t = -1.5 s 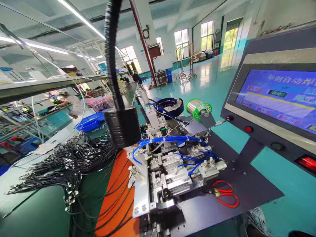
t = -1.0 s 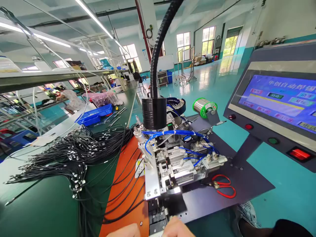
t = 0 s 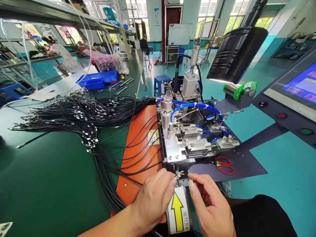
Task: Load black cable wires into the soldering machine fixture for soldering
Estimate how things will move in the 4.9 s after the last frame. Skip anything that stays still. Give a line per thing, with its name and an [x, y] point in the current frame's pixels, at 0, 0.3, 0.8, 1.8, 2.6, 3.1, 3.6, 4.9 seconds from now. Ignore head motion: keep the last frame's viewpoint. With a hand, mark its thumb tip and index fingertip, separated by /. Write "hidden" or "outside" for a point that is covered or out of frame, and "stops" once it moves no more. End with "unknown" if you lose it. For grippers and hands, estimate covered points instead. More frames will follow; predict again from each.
left hand: [174, 181]/[176, 187] [173, 180]/[174, 189] [174, 182]/[173, 191] [175, 186]/[178, 184] [167, 185]/[177, 179] stops
right hand: [192, 188]/[189, 178] [189, 192]/[184, 177] [184, 192]/[179, 183] [186, 175]/[183, 181] [183, 172]/[181, 177] [183, 172]/[182, 177] [183, 173]/[181, 177] [182, 171]/[182, 181]

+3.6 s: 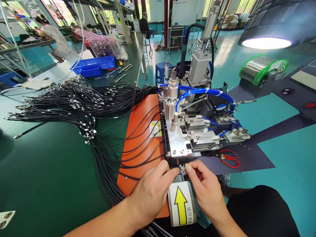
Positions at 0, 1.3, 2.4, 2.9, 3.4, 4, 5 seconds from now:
right hand: [187, 167]/[185, 171] [186, 165]/[186, 175] [187, 172]/[185, 179] [188, 170]/[187, 178] [188, 166]/[183, 166] [188, 167]/[186, 171] [186, 164]/[185, 173]

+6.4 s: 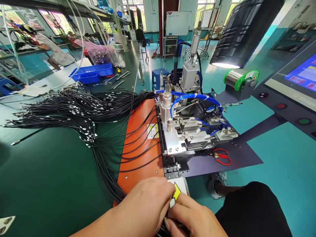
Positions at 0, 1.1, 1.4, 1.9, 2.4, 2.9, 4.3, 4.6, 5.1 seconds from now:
black cable with colored wire ends: [167, 217] [179, 170] [179, 169] [179, 170] [179, 172] [180, 171] [177, 167] stops
left hand: [171, 195]/[169, 205] [175, 175]/[178, 178] [176, 174]/[177, 178] [176, 175]/[177, 179] [175, 176]/[178, 179] [176, 176]/[178, 179] [167, 175]/[175, 173] stops

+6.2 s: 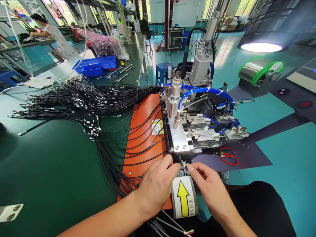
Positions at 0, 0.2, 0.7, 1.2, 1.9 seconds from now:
left hand: [173, 173]/[179, 171] [173, 172]/[180, 170] [174, 172]/[180, 171] [175, 172]/[179, 171] [169, 169]/[172, 171]
right hand: [189, 165]/[185, 171] [188, 166]/[187, 172] [190, 164]/[188, 168] [188, 160]/[187, 167] [187, 158]/[187, 169]

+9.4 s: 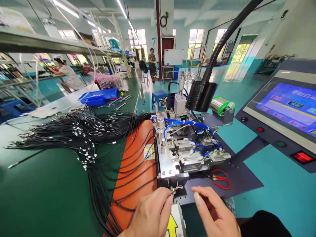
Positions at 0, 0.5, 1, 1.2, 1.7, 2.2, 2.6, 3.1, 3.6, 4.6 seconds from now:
black cable with colored wire ends: [174, 190] [175, 197] [173, 203] [173, 203] [173, 204] [172, 204] [173, 204] [173, 204] [173, 192] [172, 192]
left hand: [170, 200]/[173, 205] [170, 206]/[173, 211] [170, 210]/[170, 219] [170, 209]/[169, 220] [170, 210]/[168, 223] [170, 209]/[168, 223] [171, 210]/[169, 224] [170, 210]/[169, 222] [162, 203]/[173, 197] [160, 202]/[172, 196]
right hand: [195, 200]/[192, 191] [191, 208]/[186, 196] [187, 210]/[182, 199] [186, 213]/[181, 202] [187, 216]/[181, 200] [182, 218]/[176, 214] [186, 193]/[183, 206] [181, 194]/[181, 205] [179, 188]/[178, 198] [177, 186]/[177, 195]

